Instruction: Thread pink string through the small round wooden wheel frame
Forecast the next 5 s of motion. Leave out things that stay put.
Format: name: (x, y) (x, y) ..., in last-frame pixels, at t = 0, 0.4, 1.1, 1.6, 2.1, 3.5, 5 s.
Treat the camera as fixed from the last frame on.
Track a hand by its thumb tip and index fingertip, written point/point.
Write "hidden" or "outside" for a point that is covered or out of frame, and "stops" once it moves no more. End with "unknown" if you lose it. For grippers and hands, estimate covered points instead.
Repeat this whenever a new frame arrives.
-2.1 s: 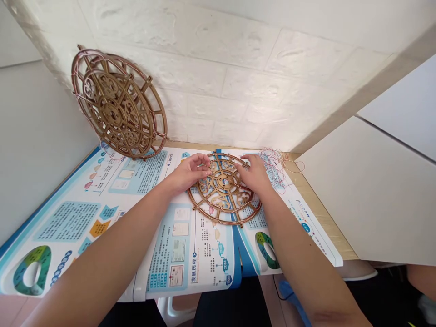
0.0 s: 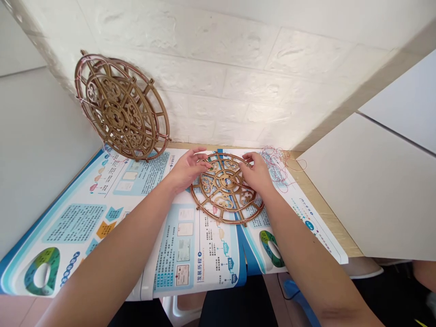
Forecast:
thin pink string: (211, 161) hidden hidden hidden hidden (231, 155) (234, 157)
left hand: (209, 167)/(204, 147) (97, 117)/(101, 78) (177, 136)/(184, 150) (190, 167)/(197, 159) (192, 171)/(199, 168) (192, 175)/(205, 179) (193, 175)/(205, 178)

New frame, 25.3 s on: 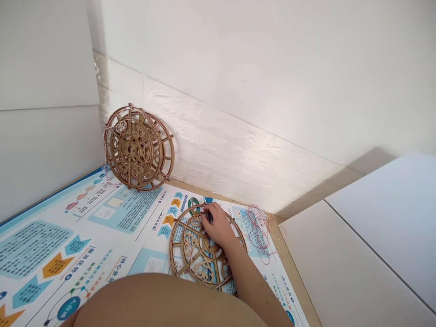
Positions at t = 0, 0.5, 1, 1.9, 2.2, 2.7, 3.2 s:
small round wooden wheel frame: (206, 247) (207, 242) (217, 259) (207, 252) stops
right hand: (204, 216)/(201, 212) (204, 214)/(200, 216) (223, 207)/(223, 212) (214, 216)/(209, 205) (213, 215)/(208, 206) (213, 215)/(208, 205) (211, 216)/(205, 210)

